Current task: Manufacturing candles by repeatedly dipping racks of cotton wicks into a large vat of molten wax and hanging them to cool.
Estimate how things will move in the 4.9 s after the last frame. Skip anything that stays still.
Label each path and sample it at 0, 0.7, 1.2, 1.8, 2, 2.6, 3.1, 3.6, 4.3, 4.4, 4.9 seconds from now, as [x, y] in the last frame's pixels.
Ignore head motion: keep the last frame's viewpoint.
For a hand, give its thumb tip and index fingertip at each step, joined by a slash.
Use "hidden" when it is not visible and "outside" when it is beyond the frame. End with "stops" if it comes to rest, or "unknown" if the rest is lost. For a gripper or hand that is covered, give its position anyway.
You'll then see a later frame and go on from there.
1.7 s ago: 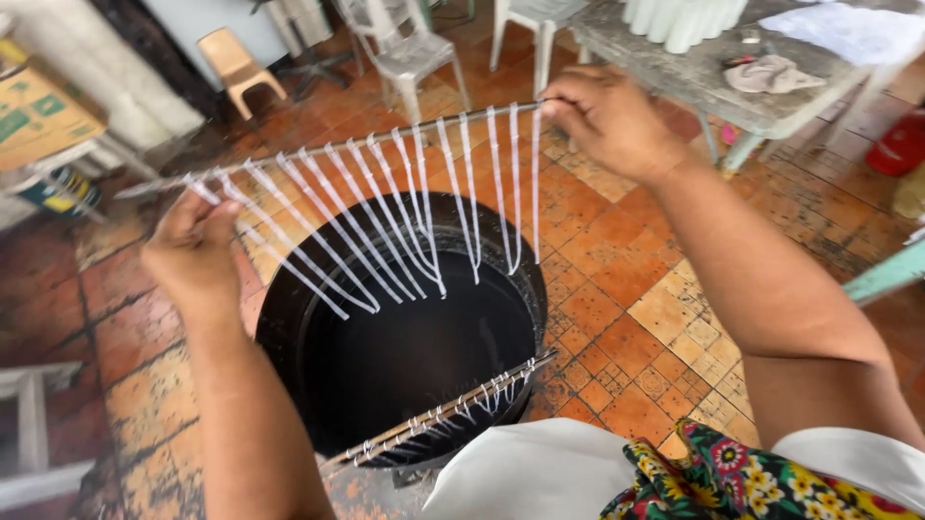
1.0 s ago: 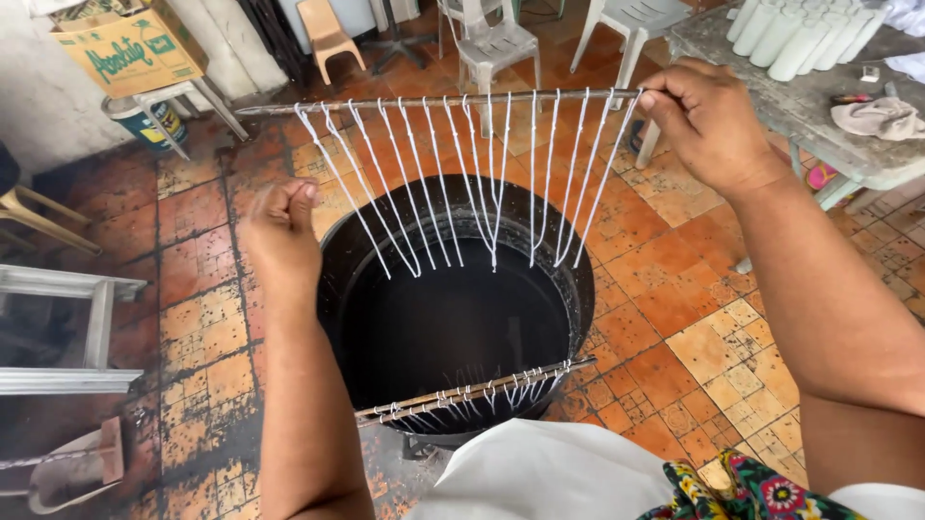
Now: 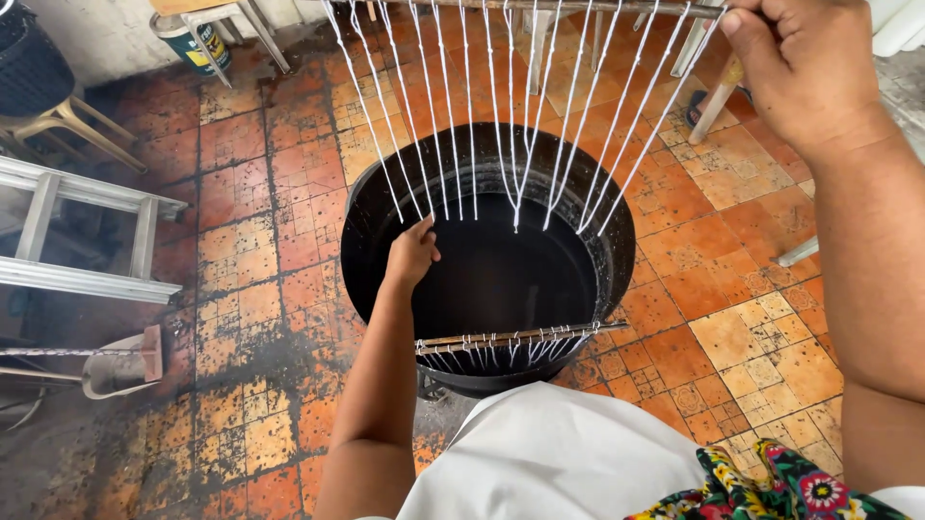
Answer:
left hand: [429, 234]/[428, 215] [490, 128]/[483, 48] [497, 255]/[497, 213] [516, 95]/[515, 25] [526, 130]/[531, 63] [505, 265]/[514, 249] [494, 146]/[492, 95] [495, 258]/[500, 240] [531, 233]/[549, 199] [533, 254]/[548, 221] [534, 209]/[539, 216]
right hand: [738, 12]/[753, 46] [719, 9]/[724, 32] outside/[761, 9] [713, 18]/[709, 21] [715, 19]/[711, 31] outside/[748, 40] [707, 14]/[705, 33] [710, 1]/[724, 19] unknown

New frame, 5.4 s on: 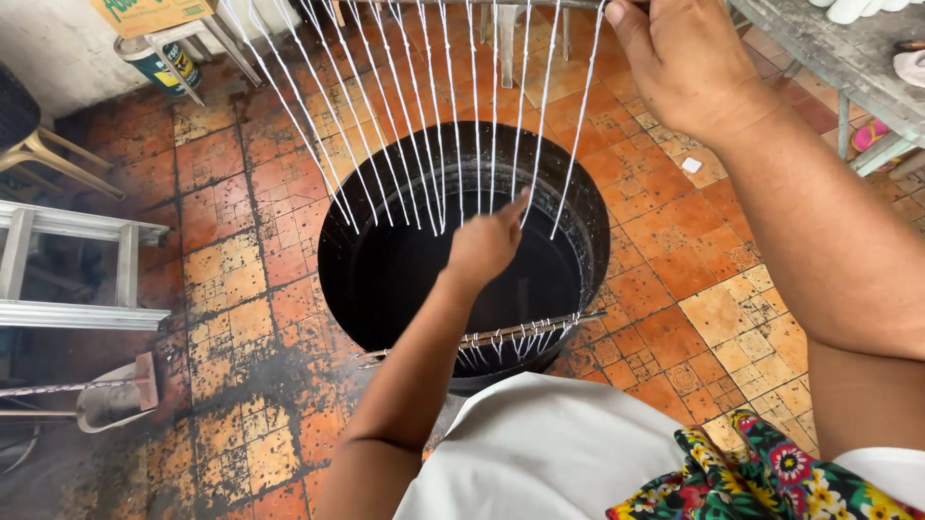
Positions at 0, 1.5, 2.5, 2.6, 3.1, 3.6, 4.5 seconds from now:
wooden rod with white wicks: [412, 12] [369, 80] [374, 65] [372, 65] [367, 68] [384, 82] [393, 94]
left hand: [513, 222]/[526, 189] [492, 61]/[485, 59] [413, 47]/[411, 47] [414, 57]/[411, 59] [367, 62]/[367, 64] [310, 31]/[304, 16] [393, 89]/[396, 91]
right hand: [621, 7]/[641, 29] [582, 59]/[578, 34] [597, 41]/[597, 13] [597, 40]/[596, 11] [599, 40]/[599, 11] [608, 43]/[609, 11] [612, 42]/[618, 14]

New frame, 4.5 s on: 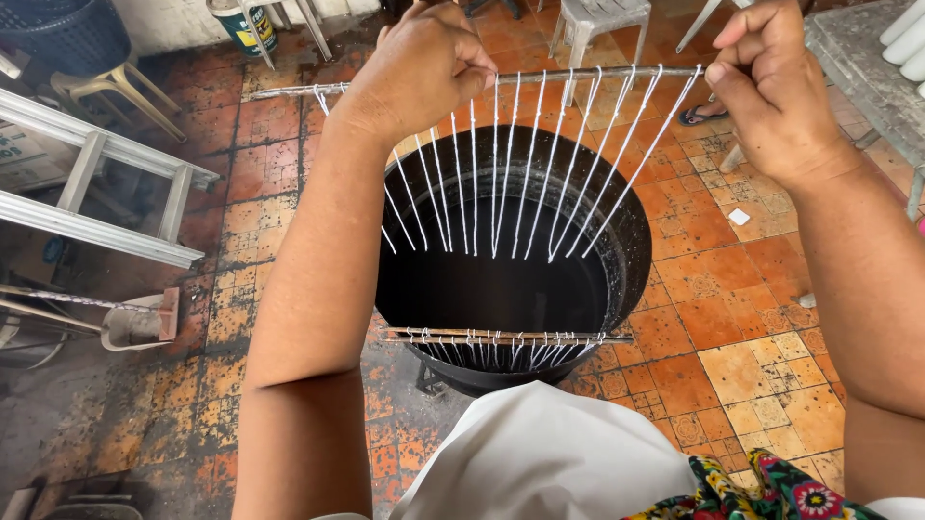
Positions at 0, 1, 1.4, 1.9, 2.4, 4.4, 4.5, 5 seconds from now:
wooden rod with white wicks: [488, 79] [499, 67] [516, 72] [525, 62] [542, 41] [484, 61] [478, 64] [452, 74]
left hand: [491, 75]/[492, 78] [412, 22]/[392, 6] [429, 74]/[432, 59] [405, 33]/[395, 28] [409, 75]/[395, 88] [546, 239]/[556, 178] [536, 230]/[545, 174] [458, 278]/[468, 269]
right hand: [714, 68]/[728, 41] [740, 56]/[744, 26] [748, 59]/[759, 30] [764, 53]/[775, 30] [769, 43]/[778, 24] [728, 11]/[736, 46] [719, 22]/[726, 117] [714, 94]/[653, 69]

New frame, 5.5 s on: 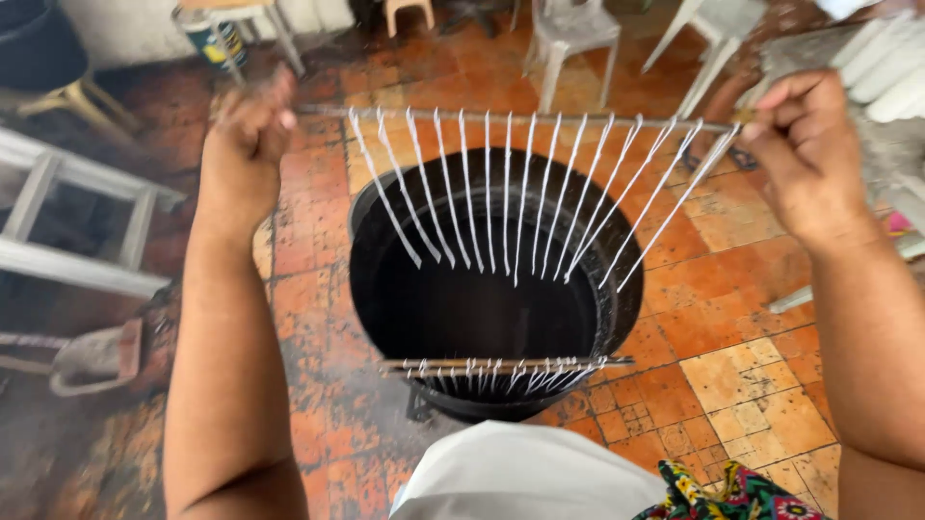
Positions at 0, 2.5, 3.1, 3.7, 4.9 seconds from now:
wooden rod with white wicks: [513, 118] outside outside outside outside
left hand: [289, 113]/[288, 75] outside outside outside outside

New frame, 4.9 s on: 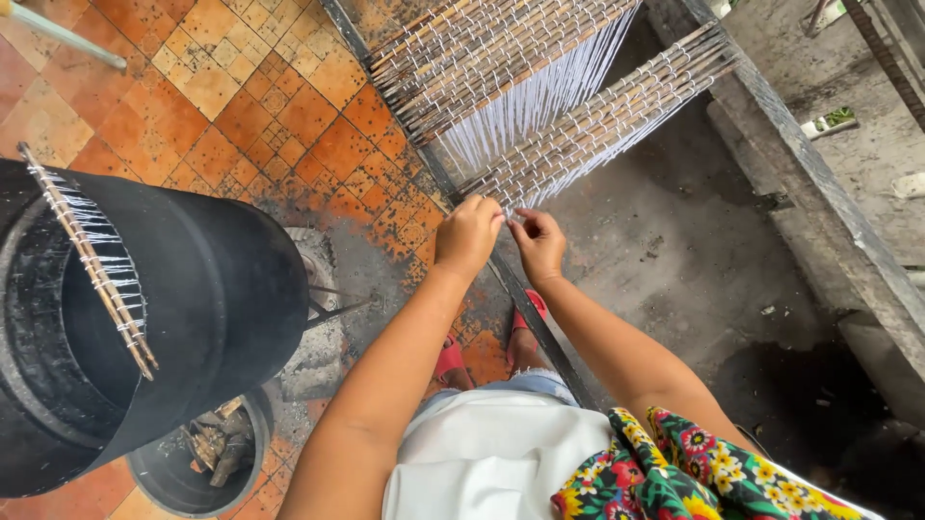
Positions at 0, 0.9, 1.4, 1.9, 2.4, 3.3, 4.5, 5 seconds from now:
wooden rod with white wicks: [607, 139] [611, 135] [608, 134] [605, 134] [558, 174] hidden hidden hidden
wooden rod with white wicks: [90, 260] [90, 260] [90, 260] [90, 260] [90, 260] [90, 260] [43, 284] outside
left hand: [501, 220]/[495, 215] [498, 216]/[492, 213] [496, 215]/[492, 211] [493, 220]/[486, 211] [329, 277]/[345, 271] [27, 359]/[31, 349] [32, 324]/[40, 319] outside
right hand: [507, 222]/[516, 211] [517, 216]/[528, 207] [514, 204]/[521, 201] [567, 243]/[580, 231] [629, 205]/[651, 192] [54, 333]/[31, 315] outside/[15, 169] outside/[6, 168]

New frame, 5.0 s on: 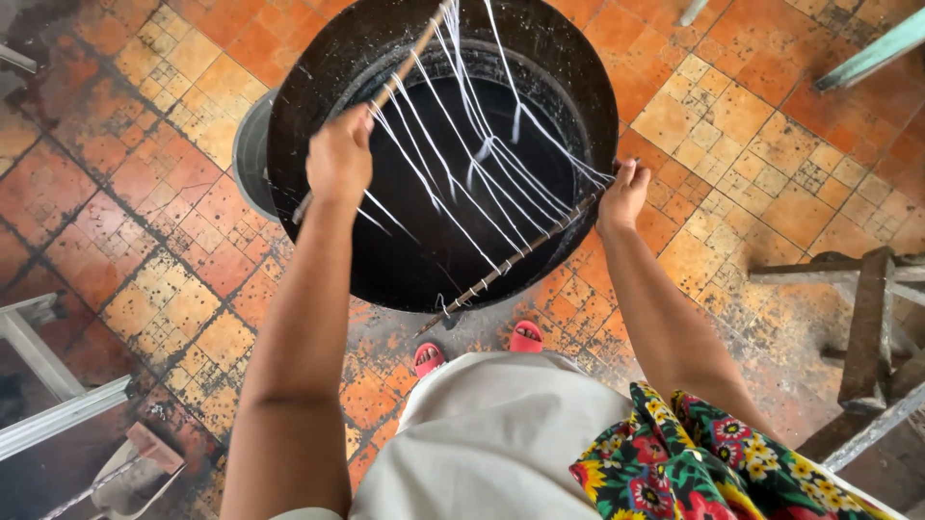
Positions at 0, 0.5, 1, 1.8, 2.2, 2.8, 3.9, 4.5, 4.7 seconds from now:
wooden rod with white wicks: [393, 84] [350, 18] [288, 47] [319, 67] outside outside outside outside outside
left hand: [369, 122]/[374, 111] [267, 13]/outside [237, 46]/[246, 33] [264, 61]/[277, 63] [264, 9]/outside outside outside outside [459, 2]/outside
right hand: [632, 158]/[623, 170] [638, 166]/[622, 171] [633, 164]/[622, 179] [618, 162]/[612, 175] [711, 36]/outside outside outside outside outside

